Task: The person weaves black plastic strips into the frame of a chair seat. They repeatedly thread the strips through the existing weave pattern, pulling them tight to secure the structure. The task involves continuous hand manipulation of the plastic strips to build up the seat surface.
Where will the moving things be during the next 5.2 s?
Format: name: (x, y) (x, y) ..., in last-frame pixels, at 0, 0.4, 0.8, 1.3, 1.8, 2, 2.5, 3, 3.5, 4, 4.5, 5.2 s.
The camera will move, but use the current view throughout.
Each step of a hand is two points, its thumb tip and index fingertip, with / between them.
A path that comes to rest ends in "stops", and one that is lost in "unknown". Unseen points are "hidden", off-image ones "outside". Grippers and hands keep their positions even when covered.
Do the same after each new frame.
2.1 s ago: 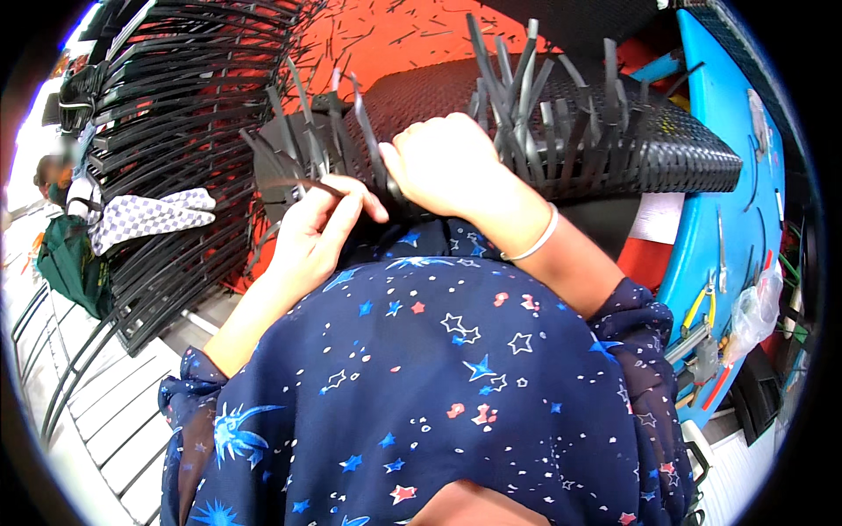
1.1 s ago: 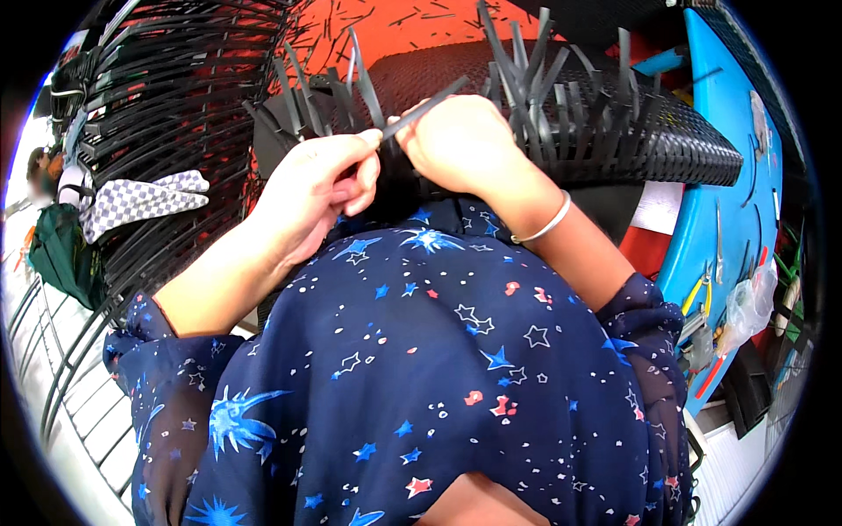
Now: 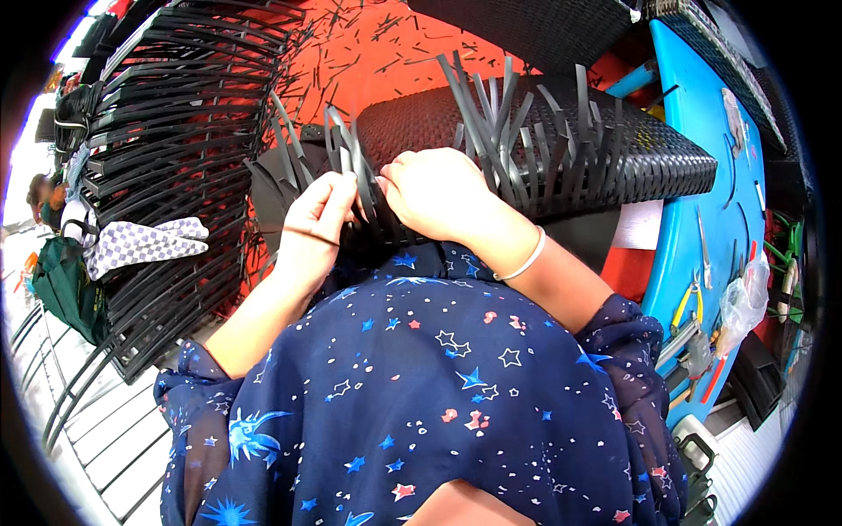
black woven chair seat panel: (513, 151) (511, 152) (513, 150) (504, 160) (505, 162) (508, 161) (503, 151) (496, 159) (491, 166) (488, 162) (508, 156) (508, 157)
black plastic weaving strip: (347, 164) (354, 153) (386, 144) (364, 158) (356, 162) (354, 154) (408, 176) (380, 180) (357, 183) (338, 186) (334, 155) (358, 210)
left hand: (348, 182)/(356, 204) (355, 177)/(350, 212) (399, 192)/(368, 214) (360, 178)/(339, 219) (369, 200)/(373, 206) (356, 191)/(369, 209) (389, 170)/(362, 201) (374, 175)/(376, 218) (324, 198)/(332, 192) (342, 199)/(350, 196) (330, 156)/(348, 171) (345, 191)/(310, 244)

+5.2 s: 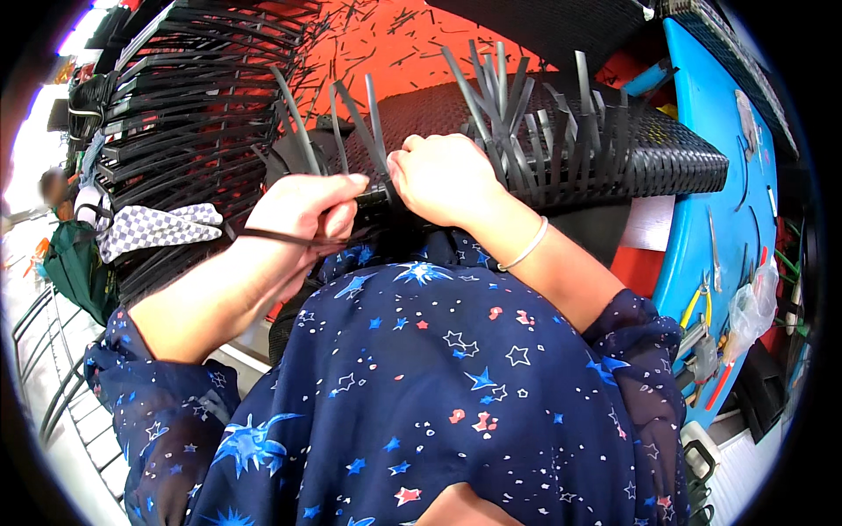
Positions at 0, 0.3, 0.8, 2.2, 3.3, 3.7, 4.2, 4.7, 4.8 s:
black woven chair seat panel: (521, 147) (505, 152) (475, 148) (486, 150) (482, 156) (505, 149) (493, 148) (487, 150) (487, 150)
black plastic weaving strip: (368, 191) (324, 146) (271, 168) (339, 150) (294, 163) (319, 136) (322, 135) (331, 151) (329, 148)
left hand: (356, 173)/(319, 223) (316, 121)/(349, 143) (277, 188)/(279, 171) (338, 175)/(333, 167) (294, 162)/(313, 177) (319, 167)/(301, 195) (316, 142)/(308, 169) (337, 183)/(337, 189) (330, 192)/(334, 191)
right hand: (392, 165)/(410, 173) (402, 163)/(416, 166) (415, 162)/(421, 156) (410, 163)/(419, 160) (417, 163)/(425, 160) (405, 167)/(418, 170) (411, 164)/(421, 166) (408, 164)/(417, 159) (408, 164)/(417, 160)

